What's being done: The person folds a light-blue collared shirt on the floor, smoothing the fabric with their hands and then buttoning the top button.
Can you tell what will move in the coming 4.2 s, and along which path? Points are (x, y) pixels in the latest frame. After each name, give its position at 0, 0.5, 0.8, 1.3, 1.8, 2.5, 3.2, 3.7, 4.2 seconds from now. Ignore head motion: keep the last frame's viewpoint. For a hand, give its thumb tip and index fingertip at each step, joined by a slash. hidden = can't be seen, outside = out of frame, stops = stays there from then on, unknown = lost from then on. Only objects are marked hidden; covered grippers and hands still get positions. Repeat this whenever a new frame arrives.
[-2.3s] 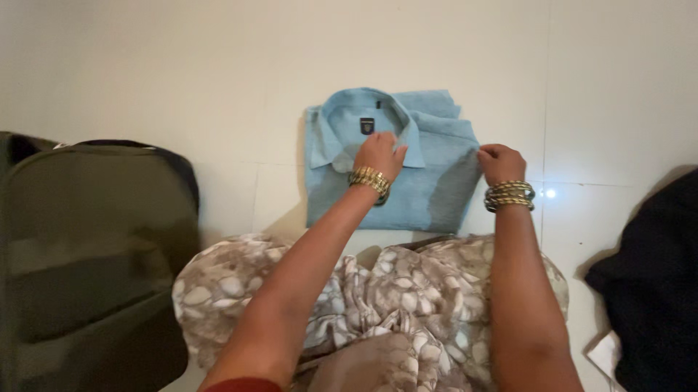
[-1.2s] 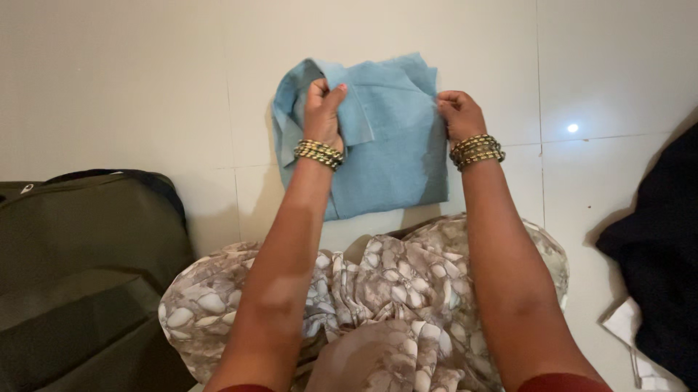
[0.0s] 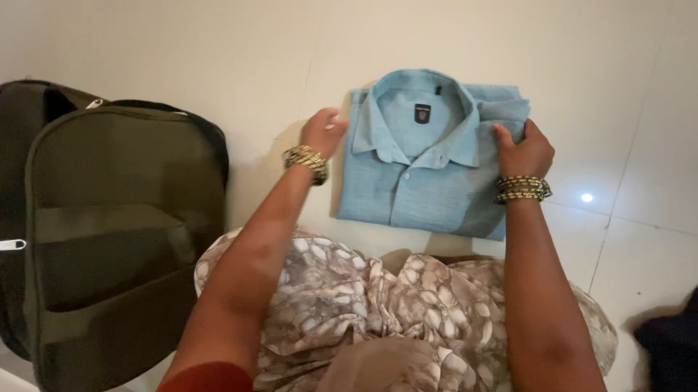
left hand: (347, 121)/(335, 110) (369, 143)/(376, 116) (368, 141)/(381, 137) (393, 150)/(398, 148) (396, 152)/(395, 135) (412, 144)/(409, 147) (432, 144)/(429, 131) (339, 99)/(338, 91) (347, 94)/(353, 96)
right hand: (496, 128)/(518, 130) (512, 133)/(542, 112) (455, 160)/(446, 139) (433, 152)/(443, 136) (432, 178)/(432, 150) (446, 151)/(455, 144) (424, 153)/(427, 137) (400, 158)/(416, 135) (415, 150)/(423, 142)

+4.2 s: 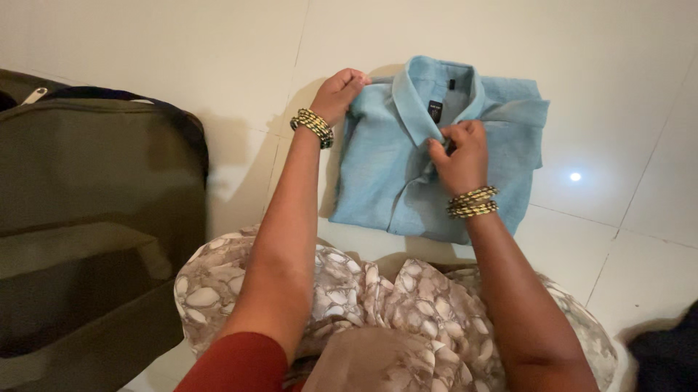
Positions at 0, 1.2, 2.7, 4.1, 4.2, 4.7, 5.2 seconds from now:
light-blue collared shirt: (438, 154) (438, 149) (427, 154) (432, 150) (429, 149) stops
left hand: (364, 76)/(370, 80) (343, 84)/(333, 84) (485, 99)/(481, 101) (521, 107)/(525, 89) (521, 107)/(522, 87) (536, 111)/(541, 93) (532, 104)/(536, 84)
right hand: (430, 142)/(440, 135) (430, 139)/(441, 132) (512, 157)/(515, 159) (547, 140)/(539, 140) (540, 142)/(543, 138) (498, 167)/(501, 165) (541, 131)/(524, 128)

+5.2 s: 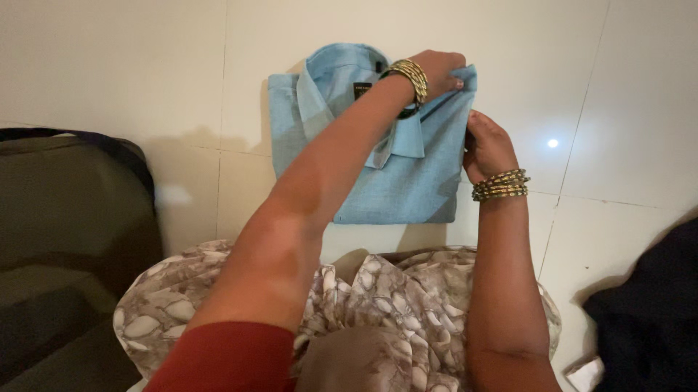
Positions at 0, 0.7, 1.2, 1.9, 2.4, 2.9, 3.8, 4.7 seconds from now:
light-blue collared shirt: (371, 142) (378, 159) (378, 159) (378, 159) (378, 159) (378, 159) (378, 159) (371, 168)
left hand: (460, 87)/(463, 66) (351, 124)/(336, 112) (352, 203)/(322, 168) (361, 222)/(329, 179) (362, 226)/(333, 180) (355, 221)/(325, 179) (325, 180)/(305, 151) (343, 150)/(339, 142)
right hand: (467, 114)/(453, 112) (453, 159)/(458, 141) (427, 194)/(449, 163) (375, 209)/(387, 179) (411, 149)/(434, 115) (358, 233)/(371, 196) (395, 194)/(402, 175) (390, 170)/(400, 156)

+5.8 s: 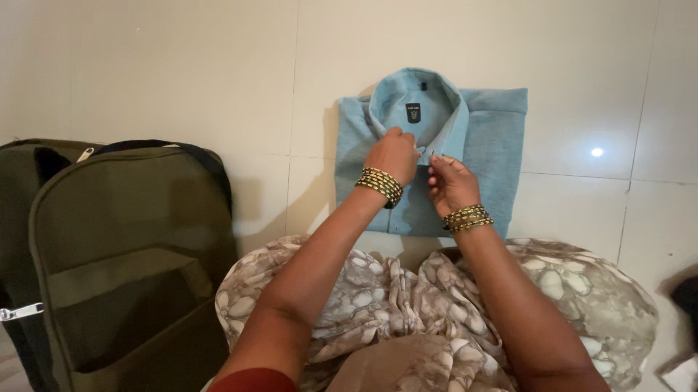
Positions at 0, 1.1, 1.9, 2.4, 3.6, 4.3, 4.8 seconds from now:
right hand: (437, 156)/(436, 162) (428, 160)/(431, 163) stops

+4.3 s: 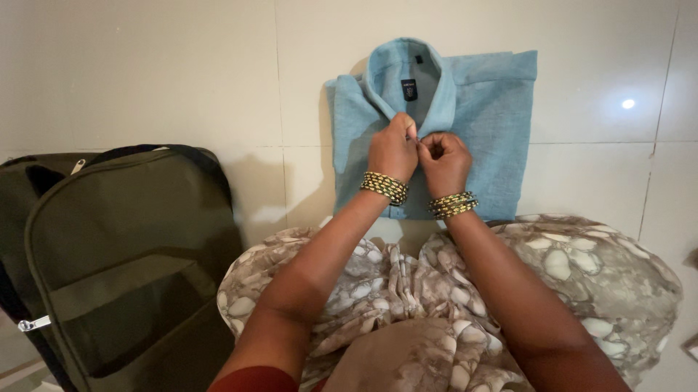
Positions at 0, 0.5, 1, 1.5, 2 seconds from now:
right hand: (420, 143)/(426, 145) (425, 141)/(428, 140) (431, 132)/(437, 142) (425, 137)/(429, 142) (425, 141)/(429, 139)

